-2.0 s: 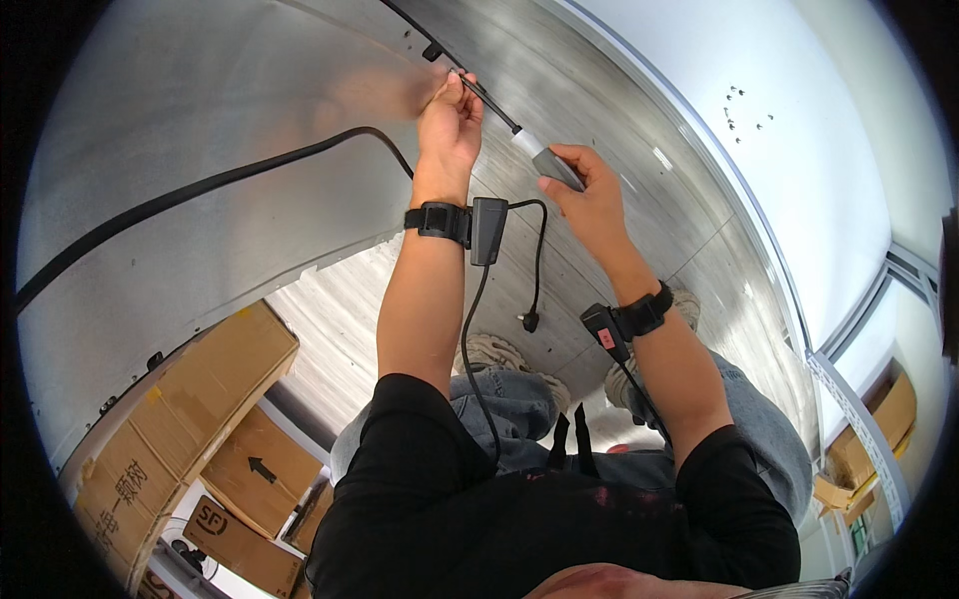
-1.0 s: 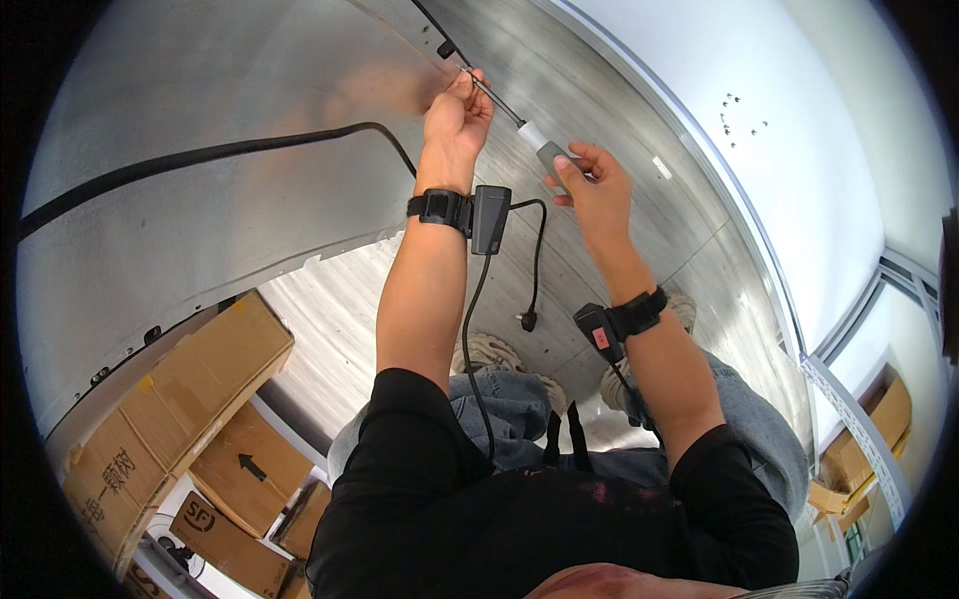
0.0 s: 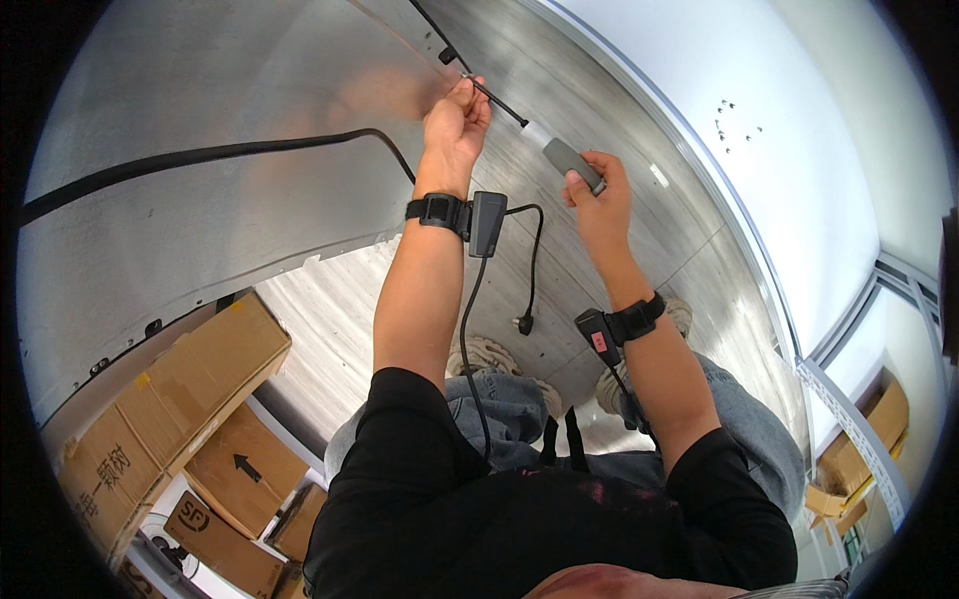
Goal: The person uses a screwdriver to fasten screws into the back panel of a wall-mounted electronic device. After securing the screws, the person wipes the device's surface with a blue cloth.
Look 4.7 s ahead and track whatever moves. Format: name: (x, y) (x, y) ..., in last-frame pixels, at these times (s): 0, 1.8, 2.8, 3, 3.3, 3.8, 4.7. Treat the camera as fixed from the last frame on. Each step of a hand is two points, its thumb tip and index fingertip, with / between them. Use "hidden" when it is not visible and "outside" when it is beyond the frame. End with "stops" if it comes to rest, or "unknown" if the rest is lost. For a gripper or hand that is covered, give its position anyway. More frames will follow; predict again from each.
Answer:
right hand: (568, 168)/(581, 161) (557, 162)/(566, 164) (553, 149)/(558, 162) (552, 149)/(568, 150) (552, 146)/(558, 154) (554, 144)/(565, 145) (544, 149)/(560, 150)

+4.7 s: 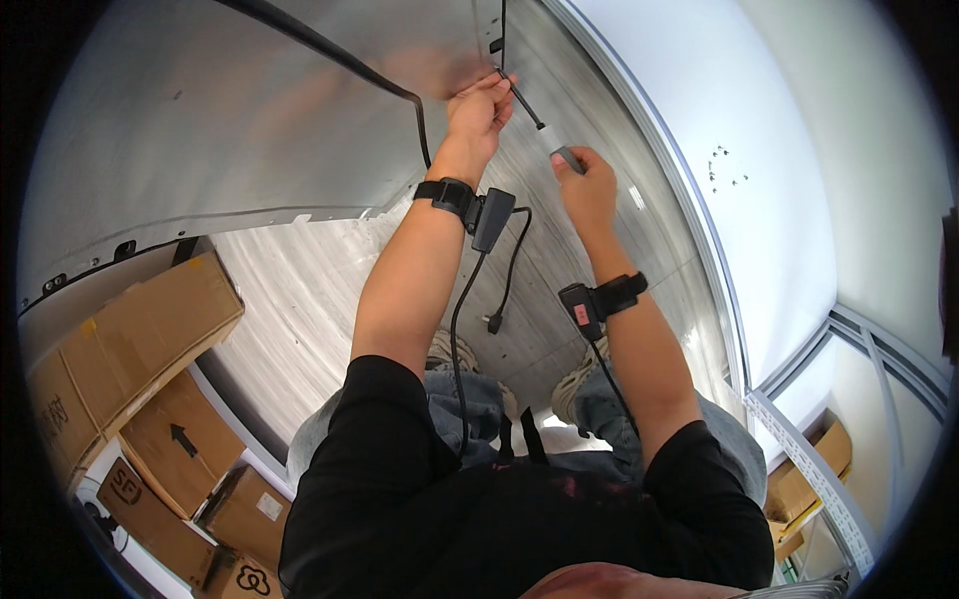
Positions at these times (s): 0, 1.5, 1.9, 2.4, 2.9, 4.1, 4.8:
gray-handled screwdriver: (551, 142) (627, 163) (728, 229) (720, 246) (647, 171) (402, 254) (396, 275)
small metal screw: hidden hidden hidden (701, 158) hidden (297, 221) (319, 228)
left hand: (502, 81)/(502, 73) (546, 100)/(543, 90) (692, 161)/(702, 148) (696, 160)/(699, 159) (588, 206)/(601, 207) (286, 217)/(303, 214) (310, 219)/(321, 219)
right hand: (552, 156)/(563, 160) (628, 187)/(616, 181) (712, 251)/(713, 235) (702, 267)/(707, 253) (645, 217)/(641, 174) (427, 277)/(410, 248) (428, 294)/(404, 269)

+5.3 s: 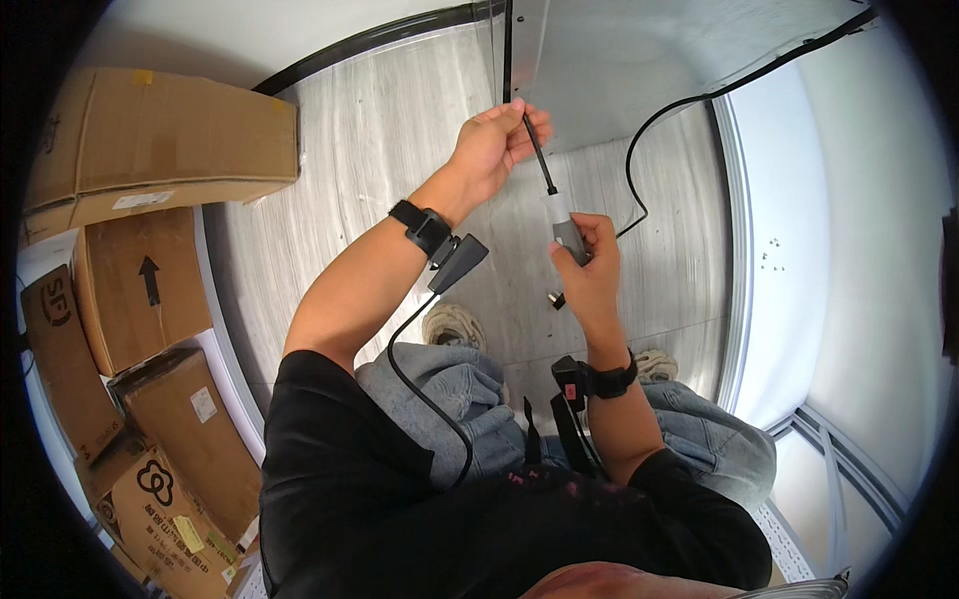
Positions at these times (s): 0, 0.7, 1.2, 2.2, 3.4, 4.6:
gray-handled screwdriver: (559, 210) (542, 193) (537, 187) (530, 186) (540, 183) (543, 180)
small metal screw: (518, 100) (514, 86) (509, 82) (511, 82) stops
left hand: (518, 100)/(533, 109) (509, 90)/(530, 91) (505, 86)/(528, 89) (508, 91)/(534, 96) (520, 100)/(544, 108) (529, 103)/(542, 117)
right hand: (554, 244)/(570, 218) (533, 231)/(551, 209) (530, 223)/(547, 203) (542, 206)/(535, 214) (551, 216)/(564, 207) (543, 222)/(558, 213)

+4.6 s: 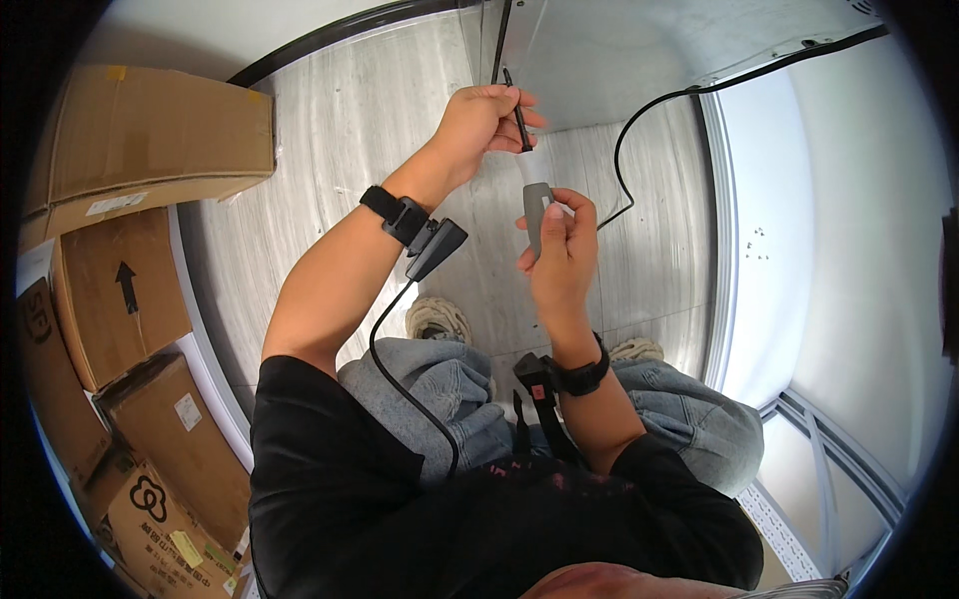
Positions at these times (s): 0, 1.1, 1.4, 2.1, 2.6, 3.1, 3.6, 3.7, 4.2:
gray-handled screwdriver: (532, 169) (554, 181) (704, 158) (782, 283) (766, 300) (754, 258) (783, 231) (789, 238) (723, 208)
small metal screw: hidden hidden hidden hidden (731, 238) (726, 179) (707, 148) (700, 150) (584, 79)
left hand: (518, 90)/(530, 104) (526, 101)/(535, 112) (648, 94)/(649, 108) (729, 234)/(734, 229) (729, 233)/(732, 234) (725, 173)/(729, 181) (701, 135)/(710, 147) (694, 136)/(703, 148) (574, 62)/(590, 80)
right hand: (532, 212)/(546, 202) (573, 215)/(572, 197) (736, 190)/(723, 178) (788, 303)/(782, 293) (769, 321)/(767, 310) (761, 282)/(761, 262) (796, 265)/(801, 238) (803, 280)/(810, 249) (736, 284)/(767, 239)

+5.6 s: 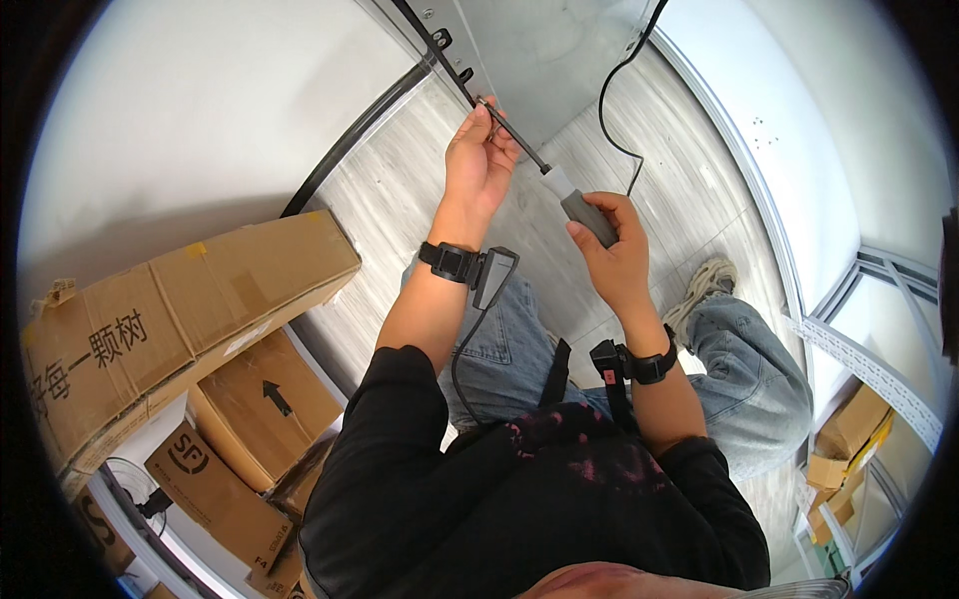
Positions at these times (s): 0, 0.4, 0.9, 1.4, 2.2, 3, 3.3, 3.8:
left hand: (477, 106)/(493, 100) (479, 106)/(492, 99) (476, 106)/(495, 99) (492, 113)/(509, 108) (502, 115)/(518, 116) (502, 115)/(513, 124) (499, 117)/(516, 113) (495, 115)/(511, 106)
right hand: (571, 226)/(587, 203) (574, 224)/(589, 199) (577, 218)/(592, 190) (588, 226)/(620, 191) (587, 223)/(599, 201) (615, 204)/(589, 239) (625, 202)/(592, 250) (617, 203)/(588, 246)

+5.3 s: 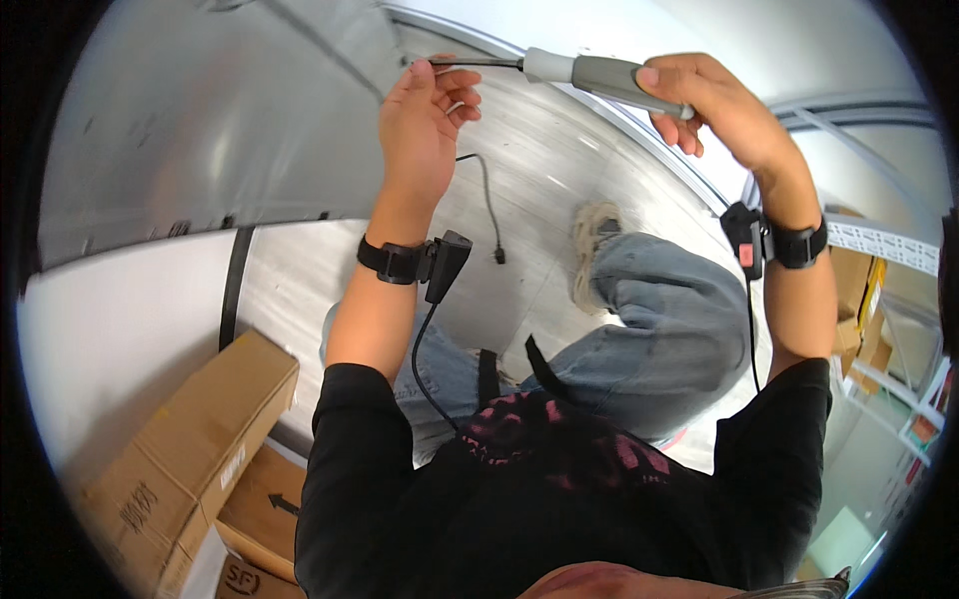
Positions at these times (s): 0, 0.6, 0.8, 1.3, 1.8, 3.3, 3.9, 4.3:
gray-handled screwdriver: (551, 67) (649, 119) (649, 128) (632, 118) (575, 111) (472, 79) (465, 86) (462, 83)
small metal screw: hidden hidden hidden (573, 64) (511, 76) (395, 57) (396, 53) (402, 47)
left hand: (415, 62)/(451, 62) (580, 72)/(579, 68) (572, 69)/(569, 58) (572, 58)/(571, 61) (501, 76)/(510, 74) (393, 59)/(403, 55) (394, 56)/(404, 53) (401, 60)/(417, 54)
right hand: (637, 74)/(658, 121) (665, 128)/(659, 135) (663, 138)/(657, 143) (645, 131)/(642, 130) (595, 122)/(591, 115) (502, 102)/(503, 81) (490, 111)/(494, 94) (488, 102)/(489, 96)

